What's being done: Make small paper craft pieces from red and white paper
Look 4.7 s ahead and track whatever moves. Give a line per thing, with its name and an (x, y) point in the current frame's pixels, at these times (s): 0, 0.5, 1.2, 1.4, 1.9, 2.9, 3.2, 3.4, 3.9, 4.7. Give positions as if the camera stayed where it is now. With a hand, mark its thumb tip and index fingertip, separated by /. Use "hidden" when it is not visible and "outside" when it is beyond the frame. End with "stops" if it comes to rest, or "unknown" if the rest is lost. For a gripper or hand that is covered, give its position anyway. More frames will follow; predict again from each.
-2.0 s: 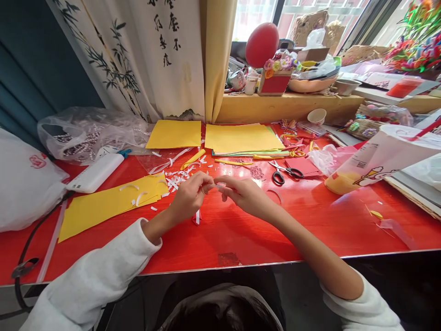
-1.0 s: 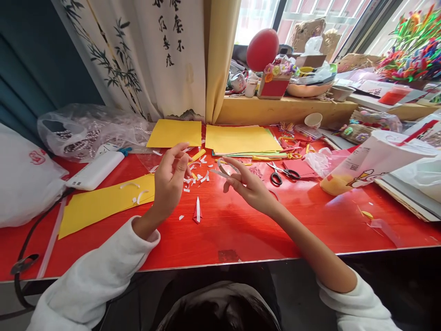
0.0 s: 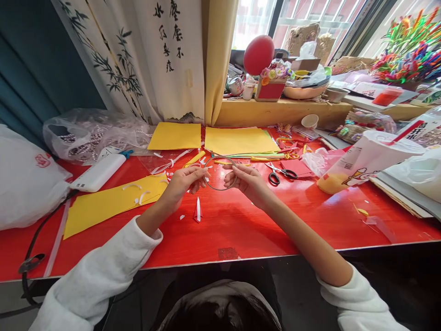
thin white tape roll: (219, 177) (221, 183) (228, 190) (229, 190) (228, 190) (230, 186) (232, 191) (232, 193) (219, 168) (167, 146)
left hand: (209, 168)/(210, 177) (213, 171)/(211, 173) (215, 179)/(217, 177) (213, 176)/(215, 181) (205, 168)/(209, 172) (213, 185)/(221, 171) (213, 189)/(227, 173) (212, 190)/(227, 177) (210, 174)/(204, 180) (173, 146)/(173, 151)
right hand: (233, 168)/(224, 167) (227, 176)/(217, 173) (221, 188)/(211, 185) (219, 190)/(213, 192) (219, 192)/(213, 196) (221, 194)/(216, 202) (220, 198)/(217, 211) (220, 200)/(218, 213) (236, 162)/(218, 177) (229, 170)/(218, 169)

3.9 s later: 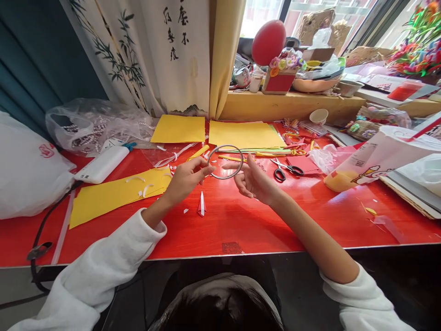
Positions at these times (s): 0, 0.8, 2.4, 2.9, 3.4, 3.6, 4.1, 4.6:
thin white tape roll: (225, 162) (172, 137) (145, 168) (148, 166) stops
white double-sided tape roll: hidden hidden (308, 114) (320, 103) (312, 102) (309, 102) (227, 166) (225, 176)
left hand: (215, 168)/(209, 173) (177, 138)/(177, 144) (141, 163)/(140, 165) (147, 160)/(149, 161) (152, 162)/(152, 162) (149, 156)/(150, 156) (225, 151)/(224, 161) (212, 154)/(220, 170)
right hand: (243, 156)/(223, 171) (235, 164)/(223, 163) (318, 111)/(310, 113) (323, 89)/(328, 103) unknown

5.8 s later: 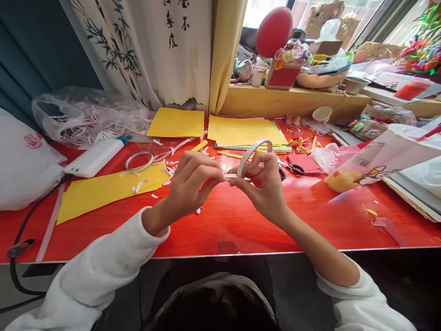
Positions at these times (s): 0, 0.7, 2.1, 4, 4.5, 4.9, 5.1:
white double-sided tape roll: (255, 158) (275, 173) (231, 171) (286, 144) hidden hidden hidden
left hand: (226, 178)/(225, 180) (227, 177)/(229, 177) (222, 169)/(223, 168) (254, 190)/(261, 195) (257, 193)/(262, 201) (258, 195)/(259, 198) (257, 194)/(258, 199)
right hand: (230, 180)/(251, 170) (235, 178)/(234, 175) (228, 178)/(228, 177) (291, 134)/(283, 137) (290, 134)/(283, 136) (285, 137)/(278, 139) (281, 139)/(275, 141)

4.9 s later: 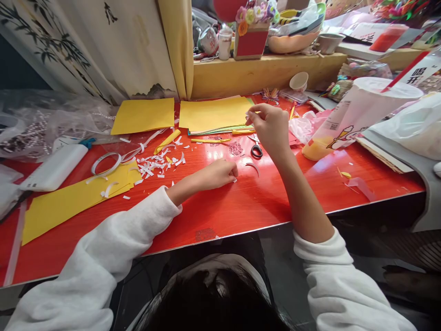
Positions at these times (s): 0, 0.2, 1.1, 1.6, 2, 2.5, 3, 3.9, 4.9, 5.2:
left hand: (234, 178)/(236, 181) (233, 177)/(235, 182) (233, 177)/(231, 180) (236, 179)/(231, 168) (228, 164)/(226, 165) (198, 147)/(195, 149) (186, 150)/(185, 157) (191, 151)/(190, 145) (166, 162)/(173, 164) (166, 165)/(176, 157)

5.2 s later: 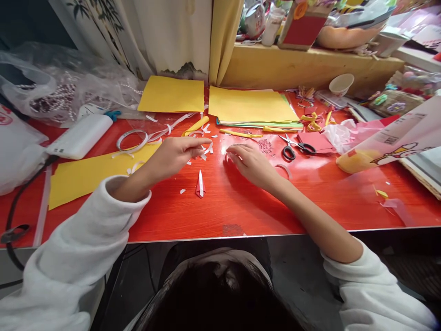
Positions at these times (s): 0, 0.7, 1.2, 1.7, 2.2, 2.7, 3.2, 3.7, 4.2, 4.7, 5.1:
small pointed red and white paper piece: (201, 184) (201, 184) (201, 184) (200, 185) (208, 182) stops
left hand: (203, 151)/(212, 144) (214, 161)/(217, 162) (214, 161)/(219, 158) (204, 189)/(204, 182) (205, 178)/(209, 183) (210, 179)/(211, 183) stops
right hand: (232, 155)/(225, 150) (214, 167)/(222, 170) (217, 167)/(224, 172) (217, 165)/(224, 171) (212, 183)/(218, 186) stops

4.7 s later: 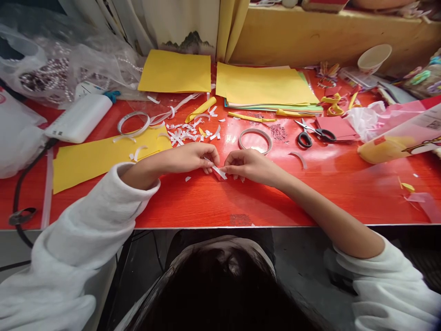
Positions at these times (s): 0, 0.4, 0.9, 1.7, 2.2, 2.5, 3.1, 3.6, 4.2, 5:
white double-sided tape roll: (255, 141) (255, 141) (255, 141) (255, 141) (255, 141) (255, 141) (244, 133) (233, 137) (236, 133) (234, 137)
small pointed red and white paper piece: (218, 172) (218, 171) (219, 171) (222, 163) (222, 163) (222, 162) (219, 164) stops
left hand: (217, 166)/(217, 167) (216, 166)/(217, 167) (217, 165)/(217, 166) (225, 156)/(222, 161) (223, 155)/(218, 165) (223, 154)/(217, 163) (222, 148)/(219, 149) (222, 135)/(220, 131) (232, 140)/(233, 142) (220, 127)/(222, 103)
right hand: (223, 170)/(228, 173) (222, 170)/(228, 174) (221, 169)/(229, 173) (221, 168)/(226, 174) (223, 164)/(226, 174) (231, 156)/(223, 157) (248, 141)/(244, 143) (244, 141)/(233, 135) (233, 153)/(234, 155) (238, 141)/(229, 148)

